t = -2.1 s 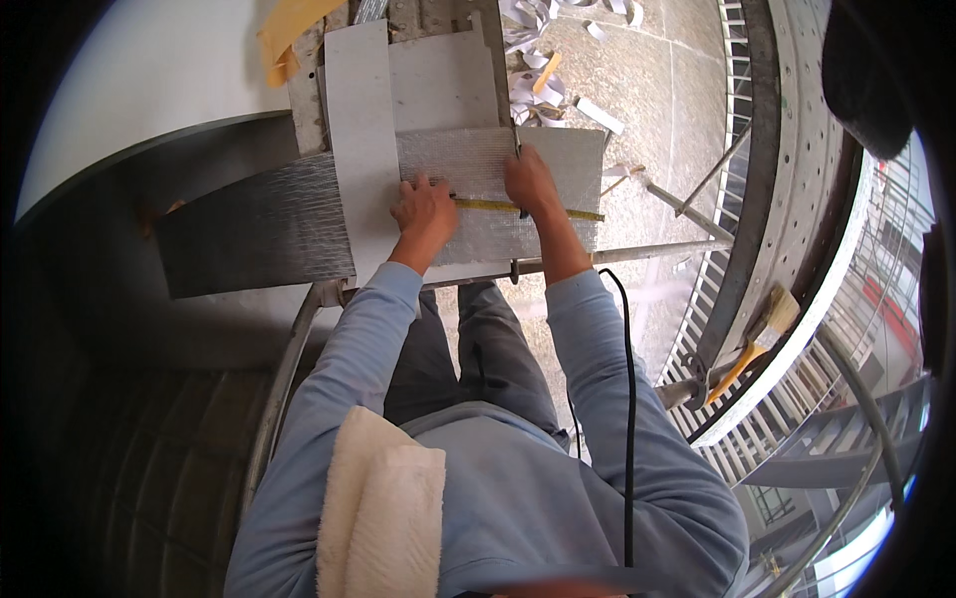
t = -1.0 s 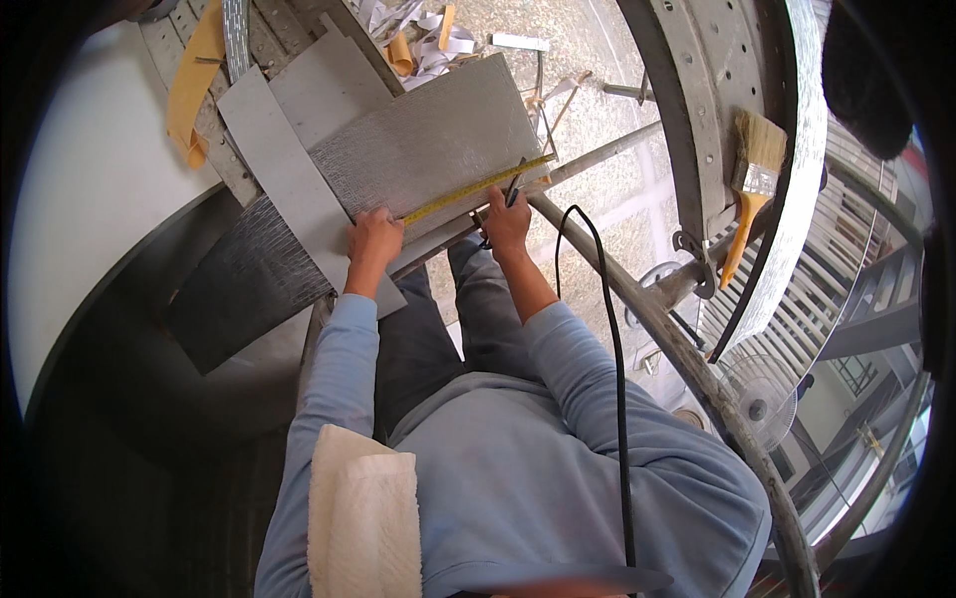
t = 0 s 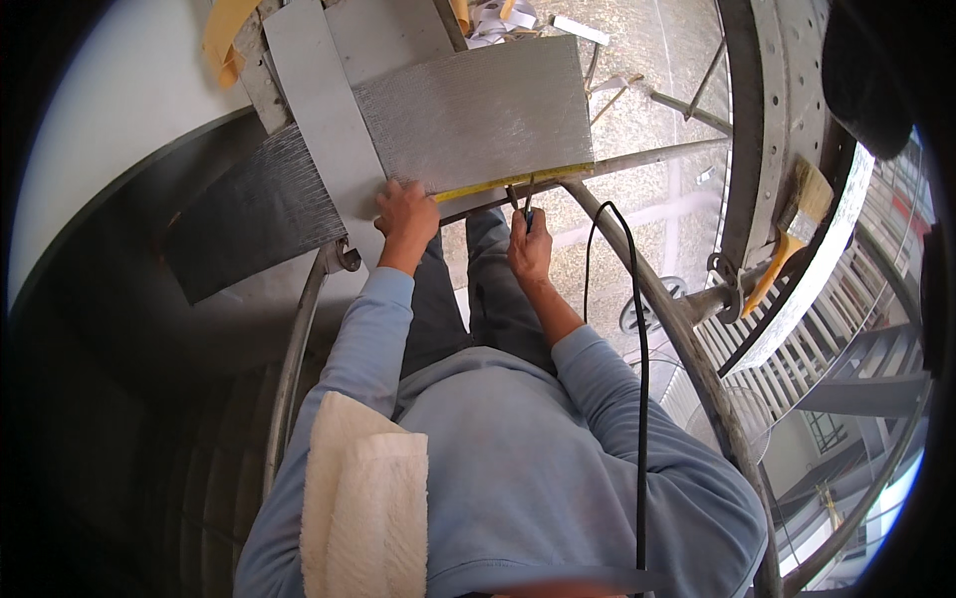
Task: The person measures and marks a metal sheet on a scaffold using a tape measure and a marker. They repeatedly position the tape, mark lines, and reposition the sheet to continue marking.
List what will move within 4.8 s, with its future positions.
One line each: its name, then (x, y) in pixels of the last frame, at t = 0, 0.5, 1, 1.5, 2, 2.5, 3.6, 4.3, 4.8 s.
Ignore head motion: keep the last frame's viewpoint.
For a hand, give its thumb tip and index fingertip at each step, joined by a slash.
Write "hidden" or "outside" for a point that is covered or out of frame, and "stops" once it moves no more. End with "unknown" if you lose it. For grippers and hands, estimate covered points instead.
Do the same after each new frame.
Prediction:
yellow tape measure: (432, 199) (432, 200) (433, 199) (446, 225) (450, 273) (434, 265) hidden (267, 72) (267, 72)
blue-handled utility knife: (529, 212) (517, 208) (516, 204) (513, 196) (512, 196) (511, 195) (422, 235) (439, 216) (461, 228)
long gray straightedge strip: (332, 120) (332, 120) (332, 120) (332, 120) (332, 120) (332, 120) (328, 127) (345, 120) (352, 108)
left hand: (430, 199)/(419, 191) (431, 202)/(422, 195) (434, 201)/(423, 194) (443, 227)/(434, 219) (442, 270)/(439, 263) (435, 263)/(424, 257) (269, 64)/(246, 74) (308, 128)/(280, 121) (314, 92)/(337, 98)
right hand: (518, 212)/(522, 220) (510, 217)/(518, 220) (511, 213)/(517, 215) (514, 211)/(520, 212) (507, 209)/(514, 210) (507, 210)/(514, 209) (396, 239)/(427, 238) (420, 221)/(428, 227) (437, 221)/(443, 230)

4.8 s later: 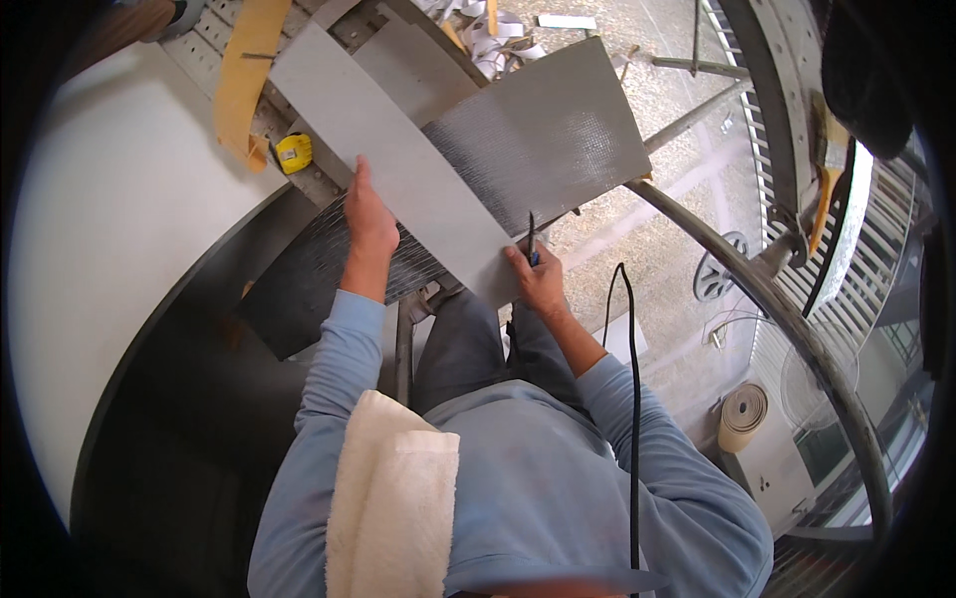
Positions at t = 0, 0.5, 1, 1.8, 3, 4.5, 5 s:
blue-handled utility knife: (532, 248) (551, 183) (576, 173) (543, 221) (537, 241) (531, 249) (531, 252)
long gray straightedge strip: (396, 164) (325, 113) (390, 211) (440, 167) (439, 176) (442, 184) (441, 183)
left hand: (350, 159)/(372, 158) (300, 109)/(300, 136) (482, 230)/(446, 203) (393, 152)/(358, 135) (422, 168)/(383, 135) (437, 178)/(407, 130) (456, 189)/(410, 129)
right hand: (508, 248)/(515, 255) (533, 183)/(529, 177) (557, 172)/(548, 175) (527, 216)/(532, 223) (519, 236)/(525, 247) (515, 241)/(519, 248) (514, 243)/(516, 250)

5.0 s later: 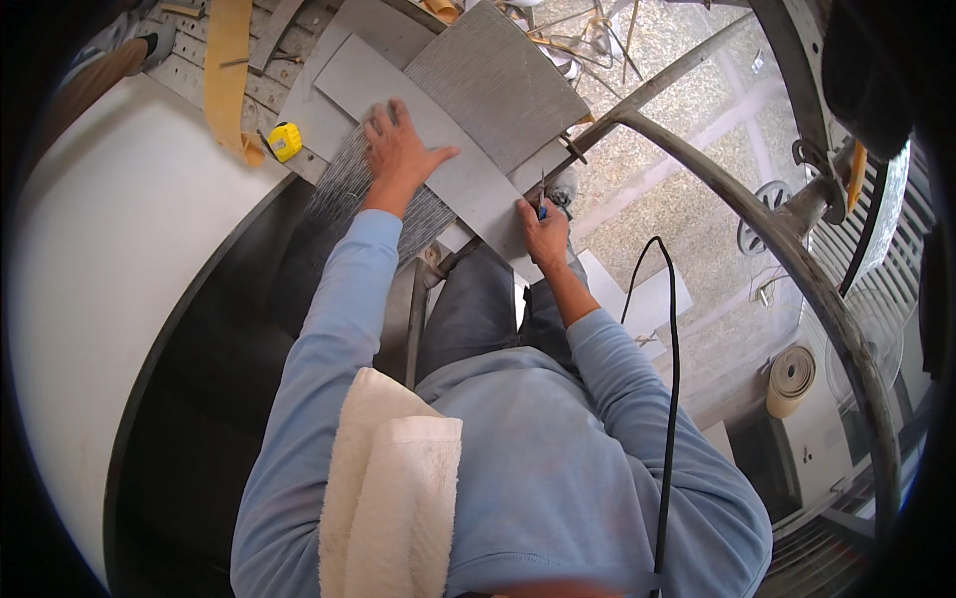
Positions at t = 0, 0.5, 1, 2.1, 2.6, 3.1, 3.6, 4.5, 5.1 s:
blue-handled utility knife: (541, 208) (547, 204) (567, 201) hidden hidden (450, 88) (423, 85) (555, 206) (425, 70)
left hand: (451, 151)/(393, 98) (457, 150)/(393, 99) (461, 151)/(396, 100) (461, 144)/(403, 99) (471, 144)/(402, 103) (465, 145)/(409, 100) (462, 152)/(428, 105) (470, 146)/(408, 99) (469, 139)/(422, 98)
right hand: (521, 200)/(527, 207) (525, 197)/(531, 204) (544, 191)/(554, 189) (451, 116)/(454, 101) (526, 184)/(534, 179) (463, 115)/(474, 108) (432, 109)/(443, 96) (560, 219)/(568, 211) (436, 88)/(444, 81)

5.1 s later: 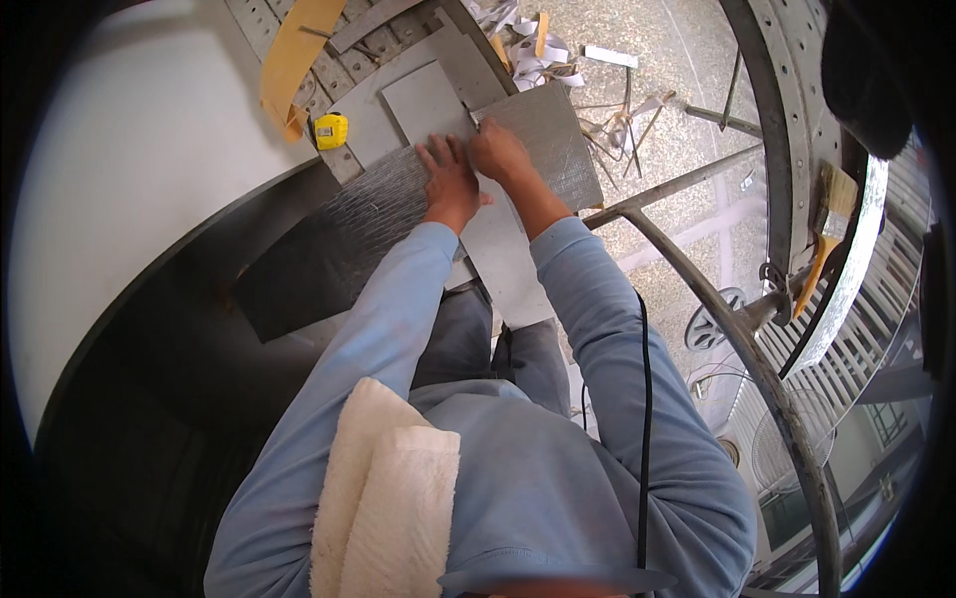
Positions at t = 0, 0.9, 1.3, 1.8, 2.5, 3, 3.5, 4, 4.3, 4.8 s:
blue-handled utility knife: (474, 120) (547, 271) (548, 267) (588, 267) (505, 12) (610, 156) (626, 205) (635, 235) (637, 232) (615, 206)
long gray straightedge strip: (474, 194) (471, 190) (474, 195) (496, 182) (393, 32) (404, 27) stops
long foil-faced sheet: (406, 202) (406, 202) (406, 202) (406, 202) (406, 202) (413, 221) (368, 238) (376, 232) (386, 248) (329, 298)
small rectangular foil-faced piece: hidden hidden hidden hidden hidden hidden (571, 173) (589, 196) (586, 196) (558, 183)
left hand: (488, 194)/(460, 144) (488, 198)/(452, 137) (487, 197)/(452, 137) (441, 182)/(413, 156) (449, 174)/(419, 141) (490, 212)/(448, 154) (487, 207)/(447, 151) (437, 191)/(408, 155) (427, 217)/(392, 199) (343, 251)/(314, 250)
right hand: (479, 140)/(485, 134) (545, 282)/(554, 282) (522, 269)/(549, 272) (562, 271)/(570, 277) (490, 30)/(507, 28) (585, 166)/(599, 175) (596, 209)/(612, 210) (611, 234)/(619, 230) (611, 229)/(619, 225) (590, 210)/(598, 203)

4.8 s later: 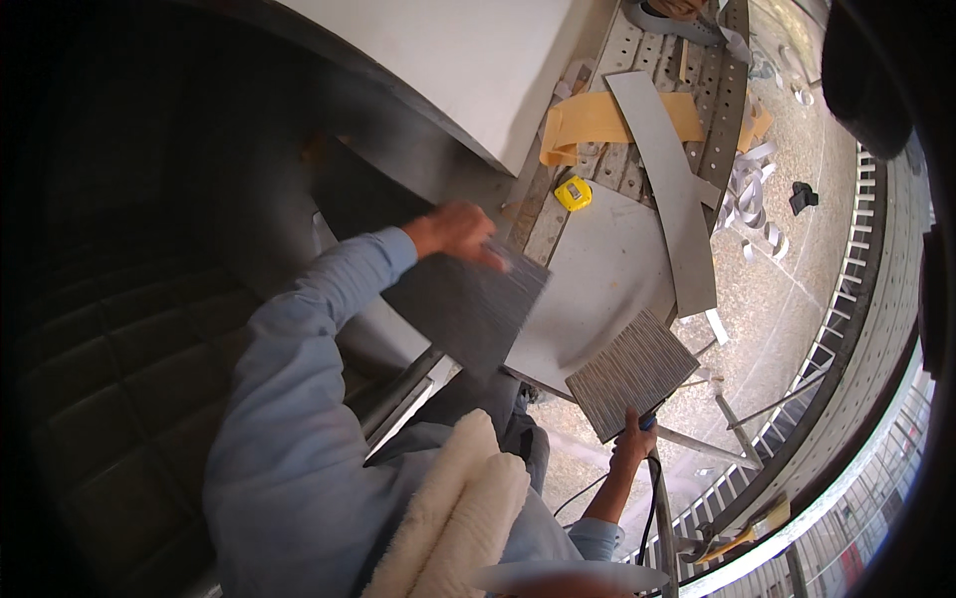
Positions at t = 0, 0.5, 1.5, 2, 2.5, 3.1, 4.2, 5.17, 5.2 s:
yellow tape measure: (574, 193) (574, 193) (574, 193) (574, 193) (574, 193) (572, 186) (562, 386) (546, 313) (542, 316)
blue-handled utility knife: (647, 420) (646, 415) (631, 416) (624, 376) (624, 392) (615, 390) (587, 378) (642, 364) (646, 360)
long foil-faced sheet: (441, 277) (392, 186) (529, 131) (567, 187) stops
small rectangular foil-faced piece: (632, 375) (627, 371) (616, 361) (587, 328) (594, 321) (598, 321) (612, 324) (601, 324) (598, 324)
left hand: (499, 270)/(472, 238) (400, 198)/(414, 182) outside (570, 307)/(570, 305) (562, 327)/(554, 326) (576, 198)/(543, 160) (545, 379)/(559, 364) (549, 292)/(545, 277) (544, 295)/(540, 282)
right hand: (633, 408)/(638, 408) (630, 404)/(635, 408) (614, 400)/(614, 408) (606, 369)/(608, 370) (613, 376)/(616, 378) (611, 373)/(611, 378) (574, 371)/(569, 376) (627, 356)/(629, 362) (631, 350)/(635, 356)

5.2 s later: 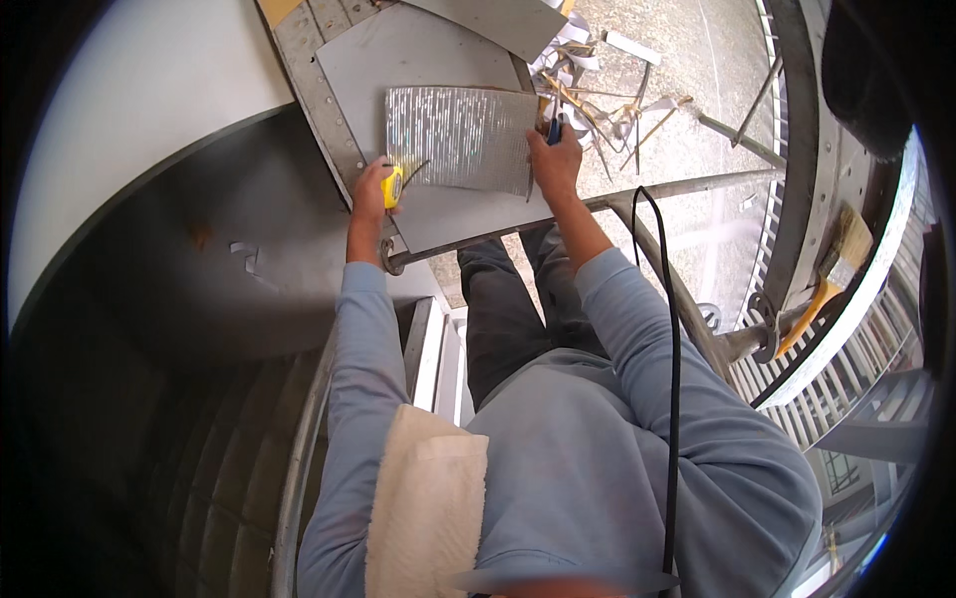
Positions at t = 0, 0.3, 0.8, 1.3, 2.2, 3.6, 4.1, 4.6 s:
yellow tape measure: (391, 185) (402, 200) (446, 211) (436, 198) (357, 148) (376, 129) (376, 134) (370, 144)
blue-handled utility knife: (556, 129) (547, 94) (480, 169) (505, 157) (545, 102) stops
left hand: (390, 164)/(388, 153) (400, 185)/(394, 171) (463, 220)/(432, 176) (466, 199)/(445, 173) (371, 145)/(366, 151) (390, 124)/(386, 131) stops
right hand: (529, 131)/(542, 134) (521, 101)/(541, 99) (461, 186)/(470, 186) (482, 177)/(492, 172) (516, 96)/(517, 98) (522, 89)/(522, 93) stops

